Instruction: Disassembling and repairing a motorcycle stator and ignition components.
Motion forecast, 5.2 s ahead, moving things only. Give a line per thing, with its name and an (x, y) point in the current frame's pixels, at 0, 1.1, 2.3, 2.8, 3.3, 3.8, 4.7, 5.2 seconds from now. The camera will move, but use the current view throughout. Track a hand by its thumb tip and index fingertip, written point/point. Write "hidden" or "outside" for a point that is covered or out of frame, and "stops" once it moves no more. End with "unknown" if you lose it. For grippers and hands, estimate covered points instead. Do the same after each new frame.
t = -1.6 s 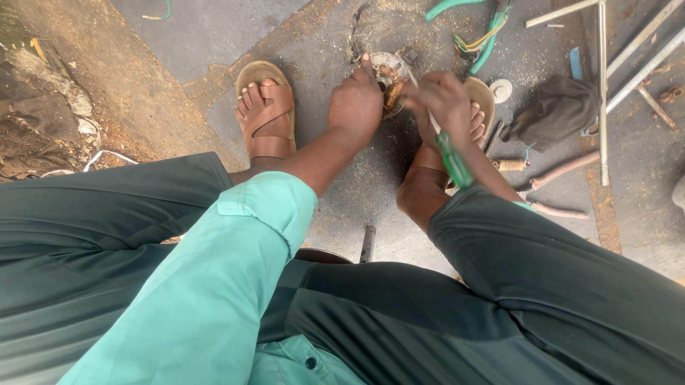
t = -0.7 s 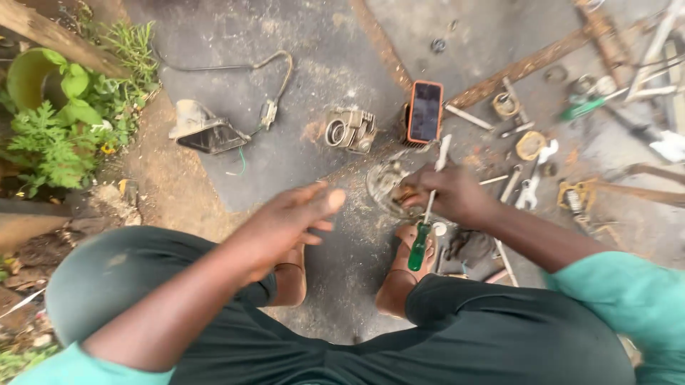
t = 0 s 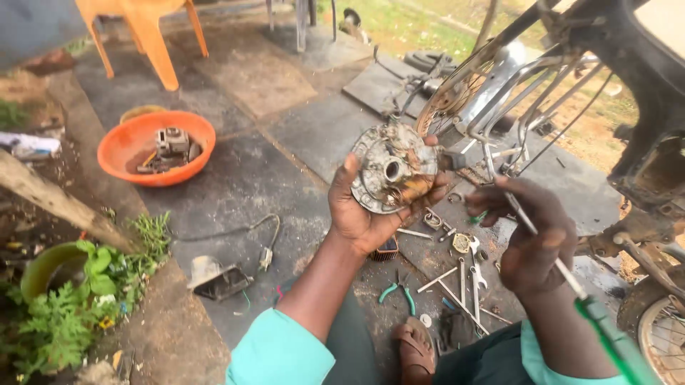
round metal stator plate with copper coil and wires: (394, 168) (423, 102) (439, 118) (468, 163) (472, 172) (482, 158) (453, 156) (434, 152)
long green-handled flat screwdriver: (578, 291) (545, 324) (508, 320) (546, 328) (609, 326) (556, 314) (617, 259) (592, 282)
left hand: (351, 157)/(414, 134) (314, 103)/(444, 45) (355, 126)/(450, 76) (416, 190)/(473, 117) (410, 206)/(491, 124) (421, 176)/(484, 124) (402, 165)/(459, 122) (366, 143)/(417, 127)
right hand: (533, 237)/(494, 201) (514, 235)/(530, 201) (448, 249)/(453, 226) (468, 241)/(474, 224) (515, 235)/(525, 222) (494, 214)/(502, 214) (488, 198)/(494, 192) (488, 213)/(487, 205)

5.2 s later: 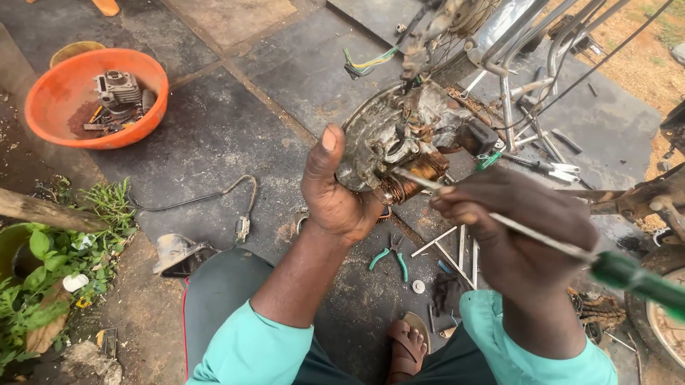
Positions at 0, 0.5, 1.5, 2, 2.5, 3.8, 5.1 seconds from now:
round metal stator plate with copper coil and wires: (396, 141) (396, 150) (392, 157) (389, 156) hidden (386, 151) (391, 150)
long green-handled flat screwdriver: (562, 247) (514, 289) (494, 293) (469, 303) (392, 247) (517, 264) (489, 249)
left hand: (327, 137)/(376, 118) (343, 166)/(395, 119) (348, 173)/(389, 129) (343, 153)/(386, 136) (295, 142)/(329, 146) (347, 142)/(377, 131) (358, 145)/(389, 117)
right hand: (458, 193)/(455, 186) (438, 204)/(440, 185) (401, 207)/(413, 191) (385, 222)/(392, 208) (362, 197)/(363, 170) (417, 178)/(425, 171) (410, 173)/(418, 171)

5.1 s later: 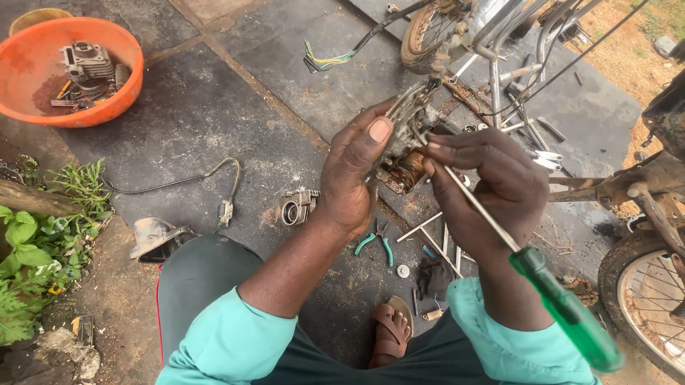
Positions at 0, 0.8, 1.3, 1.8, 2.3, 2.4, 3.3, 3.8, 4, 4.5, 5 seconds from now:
round metal stator plate with copper coil and wires: (407, 137) (421, 123) (419, 142) (399, 137) (368, 123) (373, 123) (379, 127) stops
long green-handled flat screwdriver: (508, 242) (458, 164) (490, 138) (550, 107) (641, 204) (608, 209) (465, 249) (514, 220) (489, 242) (514, 242) (495, 244)
left hand: (375, 129)/(403, 103) (401, 138)/(414, 105) (395, 130)/(414, 111) (360, 111)/(402, 106) (300, 98)/(384, 78) (306, 100)/(385, 81) (341, 124)/(386, 90) (342, 123)/(385, 92) (337, 121)/(380, 92) (349, 139)/(385, 94) (342, 134)/(387, 96)
right hand: (428, 162)/(435, 160) (431, 140)/(448, 124) (453, 124)/(459, 115) (535, 99)/(501, 124) outside/(608, 186) (662, 204)/(574, 185) (427, 182)/(440, 190) (440, 172)/(453, 177) (430, 188)/(443, 192) (454, 183)/(466, 185) (439, 191)/(453, 190)

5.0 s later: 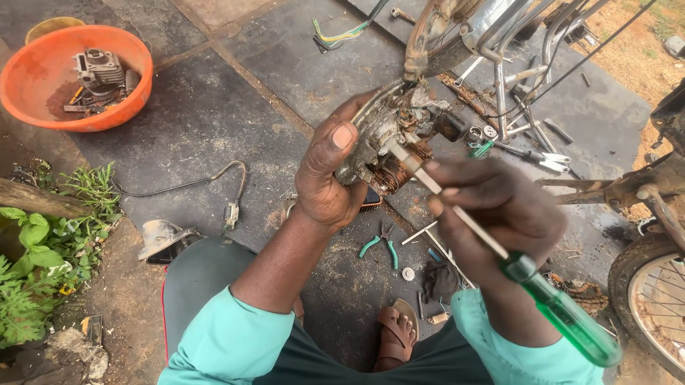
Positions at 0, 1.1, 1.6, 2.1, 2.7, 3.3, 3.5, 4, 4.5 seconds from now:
round metal stator plate with copper coil and wires: (383, 134) (392, 139) (386, 130) (390, 131) (397, 133) (410, 146) (405, 148) (412, 144) (415, 149)
long green-handled flat screwdriver: (498, 249) (526, 252) (467, 267) (447, 273) (476, 277) (550, 242) (552, 236) (551, 246) (528, 273)
left hand: (342, 137)/(390, 98) (345, 144)/(392, 102) (342, 114)/(387, 97) (349, 109)/(394, 95) (350, 122)/(399, 95) (384, 157)/(415, 118) (383, 156)/(412, 116) (389, 164)/(413, 116) (396, 172)/(416, 120)
right hand: (441, 195)/(455, 194) (446, 199)/(464, 203) (422, 205)/(438, 210) (409, 209)/(416, 223) (410, 208)/(425, 220) (444, 166)/(467, 165) (446, 169)/(466, 170) (448, 172)/(469, 176) (441, 183)/(451, 193)

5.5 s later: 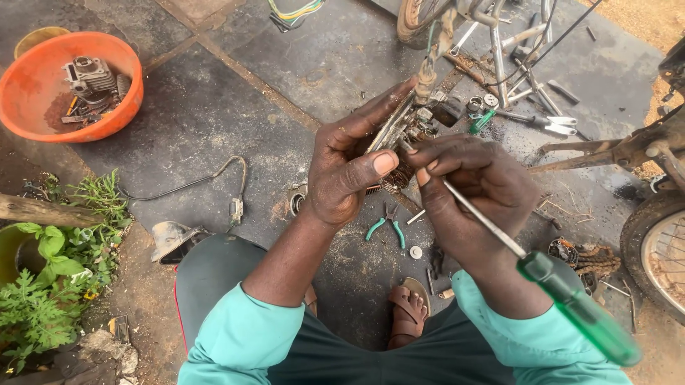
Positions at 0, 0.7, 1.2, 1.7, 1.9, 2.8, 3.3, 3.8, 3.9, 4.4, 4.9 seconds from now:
round metal stator plate with copper coil and wires: (399, 128) (378, 127) (398, 140) (394, 138) (388, 135) (390, 129) (315, 180) (319, 171) (321, 167) (299, 138) (302, 133)
long green-handled flat screwdriver: (517, 250) (606, 207) (557, 238) (518, 270) (513, 264) (511, 259) (384, 149) (364, 161) (370, 184) (341, 157) (341, 153)
left hand: (386, 164)/(401, 105) (331, 136)/(391, 87) (377, 181)/(396, 113) (380, 181)/(395, 113) (376, 178)/(390, 108) (379, 173)/(392, 98) (263, 173)/(327, 139) (266, 162)/(329, 123) (271, 154)/(333, 122) (261, 125)/(303, 108) (268, 123)/(302, 107)
right hand: (427, 174)/(440, 170) (571, 156)/(510, 142) (440, 179)/(454, 164) (420, 190)/(435, 184) (416, 183)/(431, 180) (418, 177)/(429, 171) (398, 186)/(391, 181) (370, 198)/(366, 193) (370, 206)/(375, 205) (354, 196)/(390, 165) (359, 193)/(387, 164)

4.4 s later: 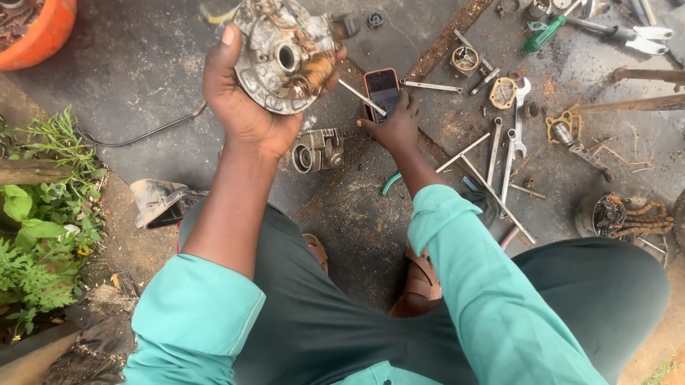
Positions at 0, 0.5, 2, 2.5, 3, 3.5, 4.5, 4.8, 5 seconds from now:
round metal stator plate with copper coil and wires: (285, 56) (291, 47) (282, 49) (359, 118) (398, 141) (406, 150) (420, 162) (426, 165) (435, 172)
long green-handled flat screwdriver: (345, 84) (345, 77) (331, 79) (407, 143) (620, 104) (514, 244) (452, 282) (513, 287) (551, 265)
left hand: (224, 36)/(288, 6) (239, 32)/(290, 6) (238, 27)/(287, 8) (303, 98)/(385, 53) (353, 126)/(403, 107) (362, 141)/(404, 106) (364, 150)/(414, 120) (394, 172)/(430, 133) (411, 188)/(434, 144)
right hand: (362, 126)/(405, 88) (367, 122)/(402, 85) (390, 93)/(414, 87) (409, 167)/(413, 163) (497, 130)/(509, 122) (445, 190)/(455, 187) (424, 227)/(426, 223) (450, 214)/(462, 222) (467, 199)/(477, 198)

